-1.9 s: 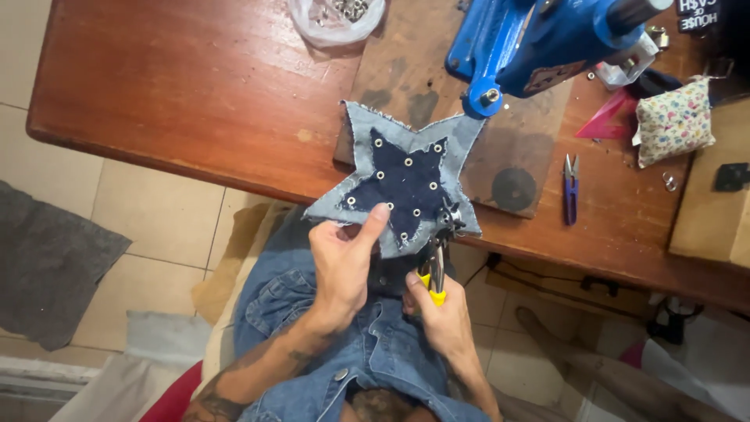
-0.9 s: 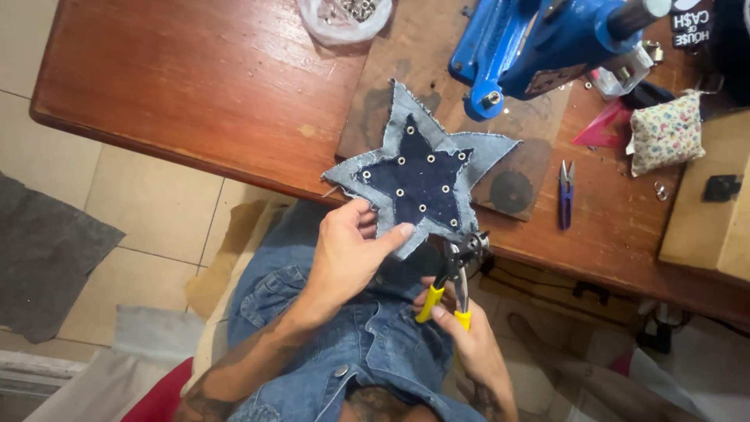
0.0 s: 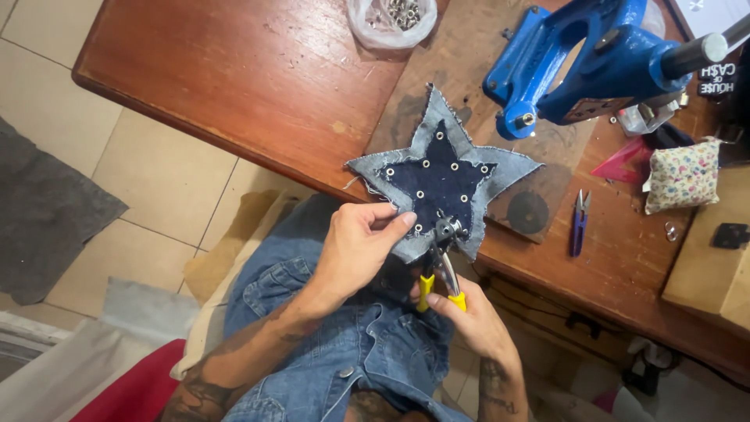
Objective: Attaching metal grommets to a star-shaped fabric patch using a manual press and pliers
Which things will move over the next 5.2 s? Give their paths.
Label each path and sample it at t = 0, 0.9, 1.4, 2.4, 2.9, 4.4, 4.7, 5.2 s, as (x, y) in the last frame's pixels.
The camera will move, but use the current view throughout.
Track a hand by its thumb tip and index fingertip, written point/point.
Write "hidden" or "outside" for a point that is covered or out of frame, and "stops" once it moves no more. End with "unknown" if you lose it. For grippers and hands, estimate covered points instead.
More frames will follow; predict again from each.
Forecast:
star-shaped denim patch: (441, 185) (441, 183) (445, 185) (458, 194) (465, 193) (438, 194) stops
yellow-handled hole punch pliers: (442, 267) (440, 261) (440, 263) (460, 325) (483, 328) (451, 272) stops
left hand: (412, 216)/(377, 241) (411, 214)/(383, 240) (413, 215)/(384, 240) (443, 261)/(448, 241) (444, 215)/(402, 190) (435, 227)/(424, 215) (436, 227)/(424, 207) (436, 227)/(422, 202)
right hand: (426, 296)/(413, 292) (425, 289)/(411, 285) (416, 278)/(426, 301) (433, 339)/(421, 314) (456, 349)/(446, 320) (429, 292)/(416, 292) (429, 290)/(417, 288) (429, 287)/(415, 286)

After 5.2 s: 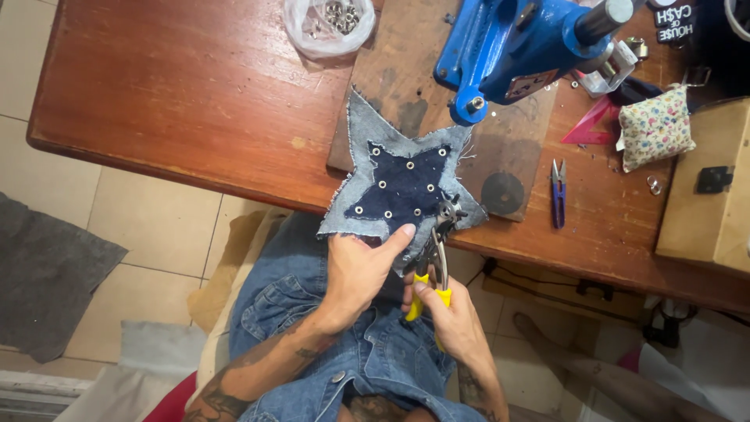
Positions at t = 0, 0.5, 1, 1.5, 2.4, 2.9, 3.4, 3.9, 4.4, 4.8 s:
star-shaped denim patch: (407, 191) (407, 195) (409, 189) (410, 182) (422, 178) (420, 180) (423, 180) (424, 178) (427, 193) (375, 157)
yellow-handled hole punch pliers: (436, 263) (435, 257) (447, 277) (435, 274) (446, 261) (439, 258) (440, 258) (433, 254) (432, 276) (448, 324)
left hand: (408, 224)/(391, 202) (411, 228)/(389, 199) (407, 230)/(403, 224) (399, 228)/(380, 248) (402, 225)/(388, 235) (395, 225)/(392, 232) (396, 225)/(396, 228) (401, 223)/(392, 208) (386, 199)/(383, 210) (346, 190)/(339, 172)
right hand: (416, 284)/(404, 285) (408, 274)/(410, 296) (424, 295)/(414, 273) (419, 307)/(410, 294) (437, 292)/(426, 291) (430, 291)/(414, 285) (430, 288)/(417, 291) (410, 275)/(419, 303) (419, 304)/(404, 299) (428, 374)/(409, 312)

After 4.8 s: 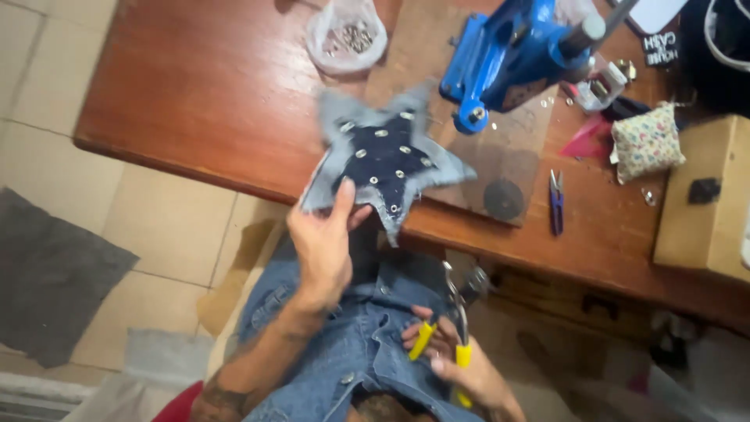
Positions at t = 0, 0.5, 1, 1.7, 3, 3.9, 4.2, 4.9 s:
star-shaped denim patch: (382, 158) (394, 168) (398, 174) (400, 180) (412, 185) (447, 184) stops
yellow-handled hole punch pliers: (450, 319) (416, 334) (432, 268) (430, 253) (447, 270) (452, 262) (453, 258) (456, 256)
left hand: (355, 187)/(348, 172) (368, 201)/(372, 210) (393, 214)/(386, 203) (395, 225)/(383, 218) (395, 226)/(376, 228) (422, 214)/(402, 222) (422, 214)/(406, 220) (422, 212)/(408, 219)
right hand: (430, 364)/(413, 309) (405, 360)/(405, 326) (415, 296)/(401, 293) (411, 281)/(400, 285) (424, 288)/(413, 275) (440, 286)/(429, 291) (441, 282)/(432, 291) (437, 279)/(456, 301)

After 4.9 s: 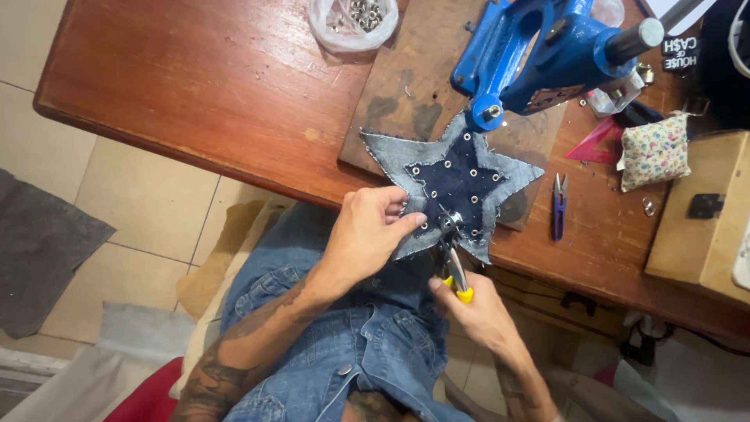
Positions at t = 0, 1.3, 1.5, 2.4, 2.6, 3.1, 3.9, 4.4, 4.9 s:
star-shaped denim patch: (455, 188) (428, 154) (407, 156) (429, 183) (430, 185) stops
yellow-handled hole punch pliers: (454, 260) (468, 297) (460, 298) (450, 278) (450, 278) (447, 269) (447, 265) stops
left hand: (425, 216)/(409, 222) (410, 219)/(408, 166) (427, 236)/(418, 177) (404, 211)/(434, 205) (406, 219)/(430, 215) (413, 226)/(430, 224) stops
right hand: (433, 282)/(449, 305) (459, 327)/(432, 307) (448, 331)/(425, 305) (434, 311)/(417, 292) (435, 310)/(421, 282) (431, 298)/(419, 291) (430, 291)/(417, 291) stops

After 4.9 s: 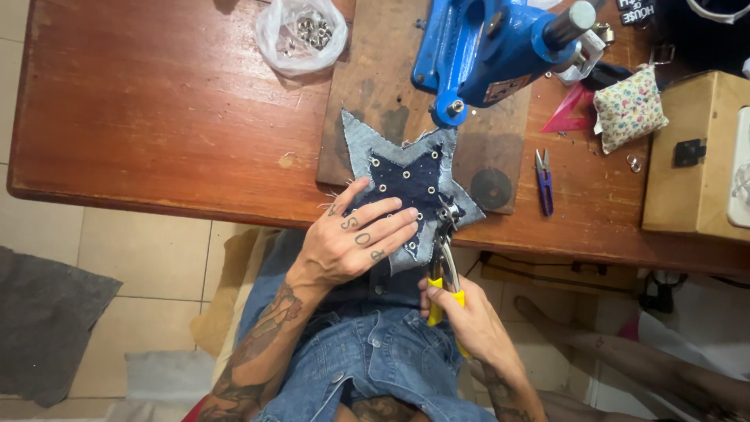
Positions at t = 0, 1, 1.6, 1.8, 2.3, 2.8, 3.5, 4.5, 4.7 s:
star-shaped denim patch: (407, 197) (405, 195) (420, 168) (423, 170) (423, 173) (426, 184) (421, 191) (425, 203) (432, 205)
yellow-handled hole punch pliers: (443, 258) (451, 279) (454, 326) (440, 329) (458, 293) (446, 266) (446, 265) (437, 282) (440, 288)
left hand: (398, 235)/(415, 227) (390, 230)/(409, 223) (339, 218)/(339, 201) (391, 221)/(375, 204) (405, 215)/(402, 235) (405, 227)/(395, 247) (413, 238)/(395, 247) (404, 236)/(386, 265) (407, 237)/(383, 263)
right hand: (431, 289)/(420, 291) (428, 314)/(418, 281) (431, 374)/(416, 319) (425, 378)/(408, 332) (452, 335)/(442, 322) (442, 305)/(431, 290) (444, 306)/(430, 287) (424, 314)/(411, 301) (427, 319)/(409, 301)

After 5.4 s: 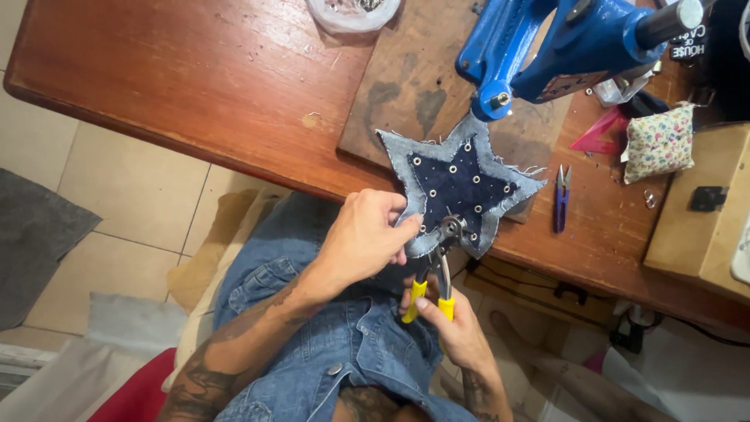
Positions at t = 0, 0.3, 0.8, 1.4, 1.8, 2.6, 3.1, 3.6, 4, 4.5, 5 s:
star-shaped denim patch: (458, 196) (458, 195) (457, 194) (453, 192) (453, 188) (445, 187) (447, 198) (434, 223) (381, 165) (419, 167) (406, 166)
yellow-handled hole punch pliers: (436, 270) (438, 269) (437, 268) (436, 268) (438, 264) (639, 278) (625, 221) (628, 226) (625, 233) (569, 324) (435, 277)
left hand: (419, 219)/(393, 241) (419, 218)/(396, 241) (419, 218)/(396, 240) (417, 218)/(393, 238) (416, 219)/(391, 240) (370, 207)/(367, 188) (419, 218)/(391, 193) (404, 223)/(386, 206) (397, 193)/(382, 169) (409, 221)/(424, 204) (415, 192)/(392, 158)
right hand: (416, 299)/(406, 286) (418, 298)/(407, 290) (418, 298)/(406, 291) (416, 287)/(432, 314) (416, 287)/(424, 315) (601, 290)/(640, 280) (593, 231)/(644, 249) (599, 232)/(644, 252) (604, 256)/(651, 264) (521, 353)/(528, 294) (418, 303)/(408, 272)

